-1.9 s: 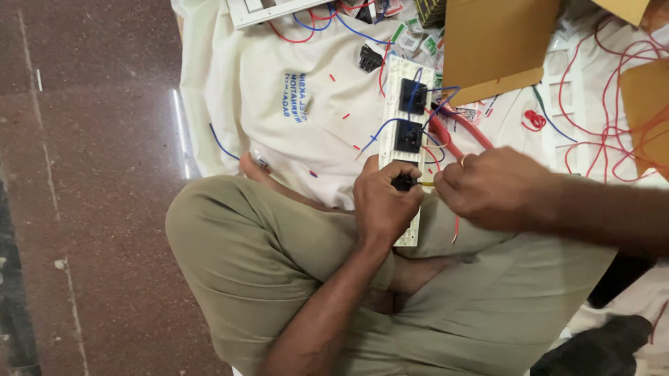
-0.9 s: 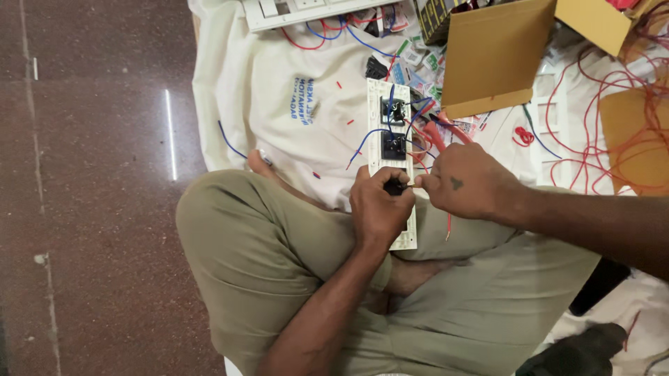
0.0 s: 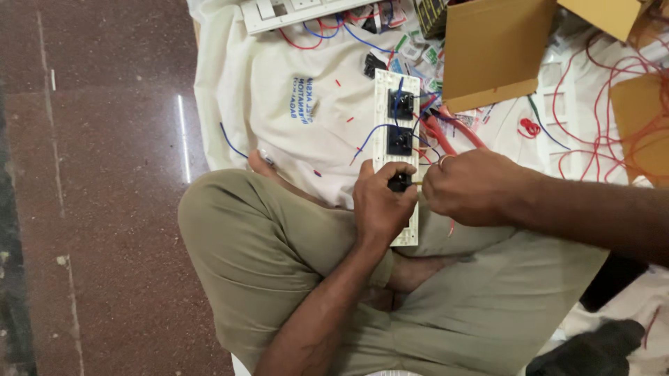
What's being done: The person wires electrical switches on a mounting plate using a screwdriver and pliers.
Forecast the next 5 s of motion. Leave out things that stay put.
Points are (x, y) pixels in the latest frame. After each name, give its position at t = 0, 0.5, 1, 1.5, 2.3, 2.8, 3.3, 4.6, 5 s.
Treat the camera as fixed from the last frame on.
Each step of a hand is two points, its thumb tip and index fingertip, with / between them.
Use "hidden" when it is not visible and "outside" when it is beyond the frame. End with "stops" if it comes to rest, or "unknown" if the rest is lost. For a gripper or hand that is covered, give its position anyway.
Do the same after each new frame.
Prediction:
white switch plate with black sockets and wires: (397, 159) (385, 166) (386, 163) (378, 165) (378, 165) (378, 165) (378, 165) (384, 160) (388, 156)
yellow-handled screwdriver: (425, 184) (425, 178) (451, 211) (462, 210) (475, 199) (478, 187) (473, 183) (496, 158) (500, 165)
left hand: (411, 188)/(408, 168) (404, 182)/(392, 170) (396, 182)/(383, 151) (433, 198)/(436, 192) (430, 187)/(431, 183) (429, 188)/(431, 184) (429, 192)/(429, 187) (393, 178)/(388, 168) (388, 174)/(413, 150)
right hand: (447, 198)/(449, 189) (425, 183)/(441, 183) (440, 215)/(447, 209) (460, 209)/(458, 200) (455, 196)/(458, 188) (451, 193)/(447, 181) (445, 190)/(440, 189) (477, 153)/(461, 157) (477, 159)/(461, 169)

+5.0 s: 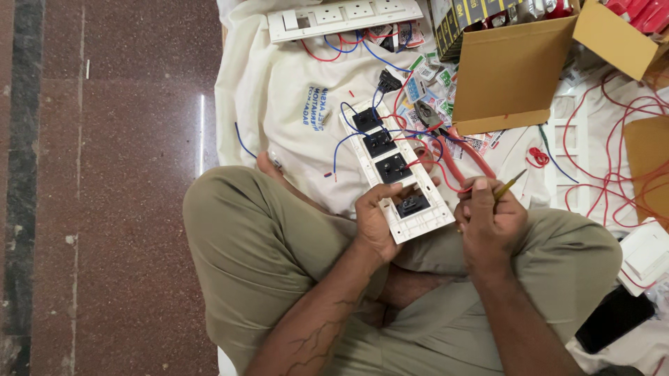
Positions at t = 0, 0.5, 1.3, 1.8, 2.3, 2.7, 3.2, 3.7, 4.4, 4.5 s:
yellow-handled screwdriver: (505, 188) (500, 190) (458, 199) (447, 188) (443, 192) (449, 194) (440, 195) (450, 194) (463, 190) (461, 192)
left hand: (395, 187)/(421, 167) (408, 192)/(427, 176) (406, 184)/(423, 179) (406, 182)/(423, 178) (405, 181)/(422, 180) (405, 181)/(422, 180) (405, 178)/(431, 182) (408, 176)/(431, 181) (405, 181)/(428, 179) (406, 182)/(429, 184)
right hand: (482, 180)/(467, 189) (493, 205)/(492, 177) (444, 206)/(458, 191) (425, 203)/(428, 192) (435, 204)/(429, 198) (435, 202)/(450, 196) (430, 213)/(422, 199) (425, 211)/(429, 190) (462, 199)/(468, 188) (462, 204)/(470, 197)

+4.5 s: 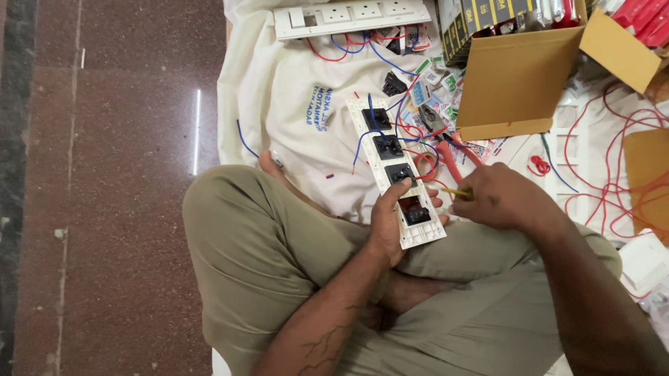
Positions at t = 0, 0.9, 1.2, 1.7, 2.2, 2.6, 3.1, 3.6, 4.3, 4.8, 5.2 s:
yellow-handled screwdriver: (458, 193) (448, 173) (446, 174) (440, 179) (456, 186) (434, 186) (437, 188) (437, 187) (451, 182) (472, 205) (446, 203)
left hand: (405, 182)/(427, 186) (398, 174)/(413, 177) (398, 174)/(413, 178) (399, 174)/(414, 175) (409, 179)/(419, 176) (406, 179)/(416, 180) (411, 182)/(419, 183) (416, 183)/(423, 182) (416, 183)/(424, 180) (412, 180)/(426, 177) (409, 178)/(420, 174)
right hand: (459, 205)/(466, 199) (416, 183)/(422, 188) (417, 186)/(423, 193) (413, 195)/(416, 197) (450, 198)/(444, 203) (414, 197)/(422, 208) (417, 198)/(426, 209) (418, 199)/(424, 208) (452, 199)/(444, 201) (454, 214)/(466, 200) (438, 222)/(442, 196)

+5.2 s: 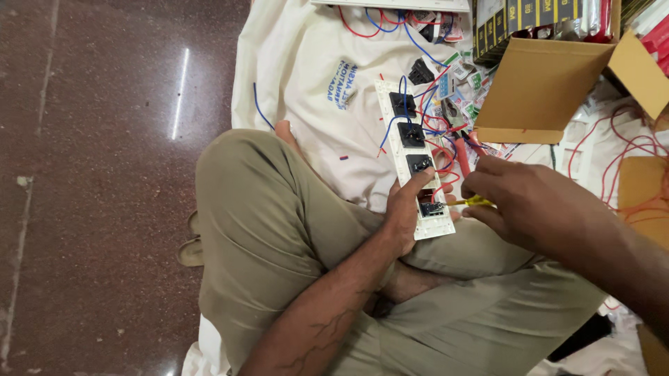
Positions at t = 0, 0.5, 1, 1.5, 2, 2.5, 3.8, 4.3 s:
yellow-handled screwdriver: (473, 202) (485, 193) (482, 195) (475, 197) (472, 200) (483, 197) (466, 199) (469, 201)
right hand: (462, 219)/(468, 193) (464, 204)/(490, 201) (470, 207)/(490, 190) (474, 216)/(480, 192) (468, 217)/(470, 188) (464, 206)/(482, 196) (475, 216)/(481, 199) (465, 219)/(478, 204)

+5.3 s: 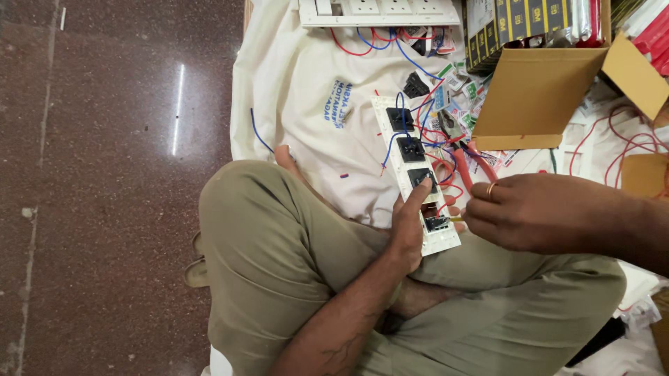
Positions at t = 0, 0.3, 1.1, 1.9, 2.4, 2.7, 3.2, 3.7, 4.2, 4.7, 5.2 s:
left hand: (424, 183)/(436, 185) (423, 182)/(436, 186) (415, 182)/(430, 186) (418, 181)/(427, 179) (423, 186)/(434, 188) (410, 177)/(430, 181) stops
right hand: (500, 229)/(479, 214) (500, 226)/(470, 211) (465, 212)/(493, 220) (463, 214)/(483, 219) (472, 238)/(485, 218) (481, 237)/(473, 220) (470, 230)/(469, 210) (468, 231)/(481, 217) (475, 238)/(478, 223) (476, 237)/(479, 226) (463, 221)/(483, 224)

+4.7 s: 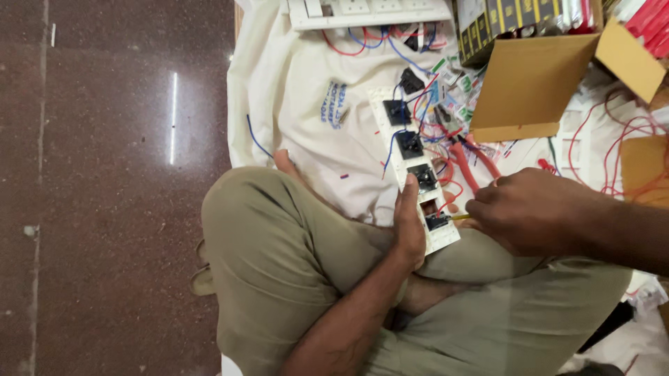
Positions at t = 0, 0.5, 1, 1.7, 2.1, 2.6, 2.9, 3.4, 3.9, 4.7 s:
white switch plate with black sockets and wires: (415, 169) (413, 162) (417, 170) (424, 167) (415, 162) (383, 144) (348, 16) (360, 34) stops
yellow-handled screwdriver: (464, 216) (461, 217) (487, 196) (481, 156) (474, 146) (481, 151) (471, 159) (457, 164) hidden hidden
left hand: (407, 180)/(430, 179) (407, 177)/(432, 178) (407, 175)/(445, 180) (405, 173)/(453, 183) (404, 172)/(444, 183) (391, 151)/(418, 162) (396, 108)/(334, 68) (364, 83)/(357, 22) (324, 131)/(315, 101) (344, 137)/(337, 106)
right hand: (480, 231)/(482, 219) (466, 215)/(487, 217) (464, 216)/(464, 177) (468, 151)/(460, 166) (454, 153)/(451, 168) (460, 151)/(457, 169) (452, 159)/(449, 167) (443, 169)/(452, 175) (593, 295)/(590, 305) (595, 302)/(605, 303)

